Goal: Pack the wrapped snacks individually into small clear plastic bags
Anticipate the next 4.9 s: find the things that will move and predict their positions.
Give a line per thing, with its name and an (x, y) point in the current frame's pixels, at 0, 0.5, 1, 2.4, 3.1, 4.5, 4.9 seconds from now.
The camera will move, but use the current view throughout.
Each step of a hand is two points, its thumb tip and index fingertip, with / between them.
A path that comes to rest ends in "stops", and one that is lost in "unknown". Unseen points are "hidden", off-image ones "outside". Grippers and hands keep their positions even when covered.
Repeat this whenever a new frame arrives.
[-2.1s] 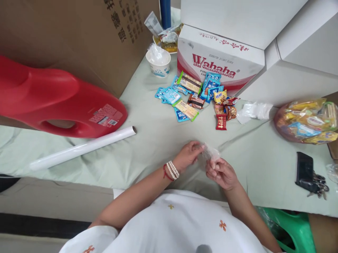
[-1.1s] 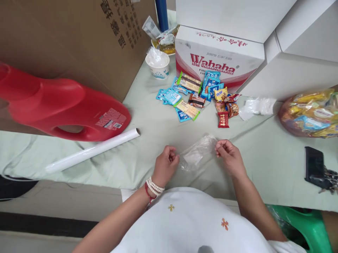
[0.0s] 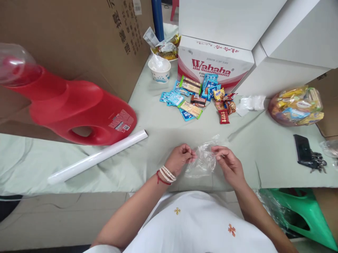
clear plastic bag: (203, 160) (208, 163) (201, 158) (192, 147) (197, 155) stops
green-edged cracker pack: (191, 109) (191, 109) (191, 109) (191, 109) (190, 109) (203, 131) (198, 144)
left hand: (195, 156)/(190, 154) (207, 163)/(201, 159) (187, 153)/(186, 151) (184, 148)/(190, 144) (190, 161)/(184, 139) (186, 161)/(180, 138) (181, 156)/(175, 137)
right hand: (218, 157)/(216, 158) (216, 165)/(215, 165) (216, 169)/(212, 158) (202, 134)/(206, 134) (194, 115)/(197, 108) (202, 140)/(206, 136) (202, 153)/(201, 144)

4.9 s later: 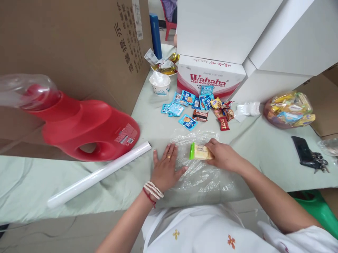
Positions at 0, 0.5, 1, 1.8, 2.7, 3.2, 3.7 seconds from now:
clear plastic bag: (202, 163) (200, 165) (200, 149) (202, 152) (202, 154) (200, 155) (206, 153)
left hand: (185, 166)/(179, 146) (175, 184)/(180, 179) (166, 141)/(165, 140) (198, 160)/(201, 156) (185, 152)/(189, 155) (184, 156)/(179, 152) (200, 157)/(201, 160)
right hand: (206, 160)/(205, 151) (223, 191)/(218, 183) (224, 139)/(222, 141) (211, 157)/(201, 161) (211, 157)/(207, 146) (207, 167)/(198, 158) (210, 164)/(203, 160)

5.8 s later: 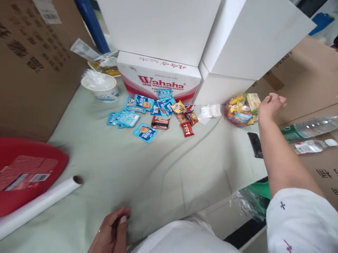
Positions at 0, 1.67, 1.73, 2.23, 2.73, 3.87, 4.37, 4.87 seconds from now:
patterned paper cup: (101, 88) (153, 180) (155, 180) (157, 178) (155, 179) hidden hidden hidden
wad of folded plastic bags: (97, 79) (154, 171) (154, 173) (160, 189) hidden (203, 112) stops
white square bowl: (107, 69) (107, 69) (107, 69) (107, 69) (107, 69) (107, 69) (109, 67) (105, 76)
white sachet: (84, 50) (84, 50) (84, 50) (84, 50) (84, 50) (84, 50) (85, 49) (80, 62)
left hand: (126, 218)/(126, 208) (146, 192)/(129, 169) (147, 193)/(130, 170) (149, 183)/(133, 163) (144, 180)/(138, 168) (133, 185)/(128, 183) (114, 87)/(113, 78) (117, 94)/(114, 85)
right hand: (268, 92)/(261, 92) (147, 197)/(133, 194) (147, 195)/(135, 188) (157, 194)/(154, 187) unknown

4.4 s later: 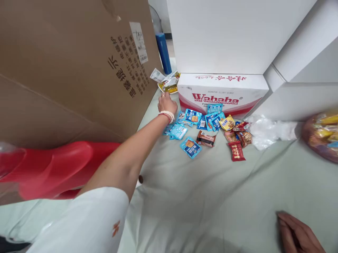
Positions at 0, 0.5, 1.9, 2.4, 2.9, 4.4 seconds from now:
white square bowl: (170, 88) (167, 95) (220, 139) (283, 171) outside (332, 191)
bunch of yellow and brown snack packets: (171, 83) (168, 88) hidden (205, 138) stops
white sachet: (157, 75) (153, 85) (160, 117) (160, 117) (165, 111) (173, 127)
plastic-covered red bowl of snacks: (323, 137) (323, 137) (323, 137) (323, 137) (323, 137) outside
left hand: (171, 103)/(171, 96) (172, 108)/(171, 101) (196, 147)/(192, 152) (206, 155)/(206, 161) (174, 119)/(166, 117) (158, 197)/(157, 190)

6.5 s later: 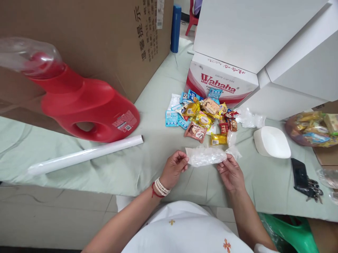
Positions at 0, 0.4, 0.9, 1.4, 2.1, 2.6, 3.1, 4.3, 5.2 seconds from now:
clear plastic bag: (206, 156) (211, 159) (191, 169) (183, 176) (187, 159) (195, 166) (203, 171) (198, 167) (200, 164)
small folded plastic bag: hidden (184, 148) (249, 142) stops
crumpled folded plastic bag: (232, 144) (232, 144) (230, 147) (238, 132) (242, 129) stops
left hand: (189, 157)/(185, 160) (192, 155)/(190, 147) (186, 173)/(181, 179) (176, 182)/(174, 188) (183, 170)/(184, 171) (173, 155)/(169, 155) (204, 162)/(200, 167) (194, 164)/(199, 165) (196, 149)/(190, 152)
right hand: (224, 159)/(225, 157) (230, 163)/(229, 159) (224, 153)/(232, 141) (231, 138)/(233, 128) (234, 149)/(230, 144) (215, 160)/(215, 162) (218, 170)/(218, 173) (206, 164)/(207, 168) (219, 153)/(218, 156)

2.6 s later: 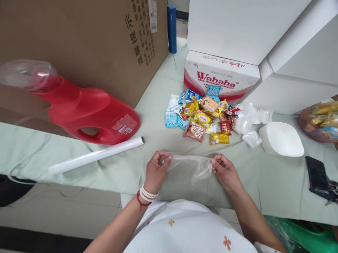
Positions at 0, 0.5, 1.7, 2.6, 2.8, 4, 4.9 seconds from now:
yellow snack packet: (220, 138) (220, 138) (220, 138) (220, 138) (220, 138) (239, 139) (194, 171)
clear plastic bag: (192, 166) (201, 171) (196, 167) (196, 164) (196, 172) (197, 172) (195, 164)
left hand: (170, 156)/(167, 155) (202, 162)/(198, 167) (191, 165)/(197, 165) (190, 150)/(186, 152) (171, 142)/(167, 145) (171, 179)/(178, 158) (166, 173)/(167, 177)
right hand: (212, 160)/(214, 162) (217, 170)/(217, 173) (204, 164)/(206, 168) (217, 153)/(217, 156) (229, 151)/(230, 156) (241, 147)/(239, 133) (221, 182)/(218, 187)

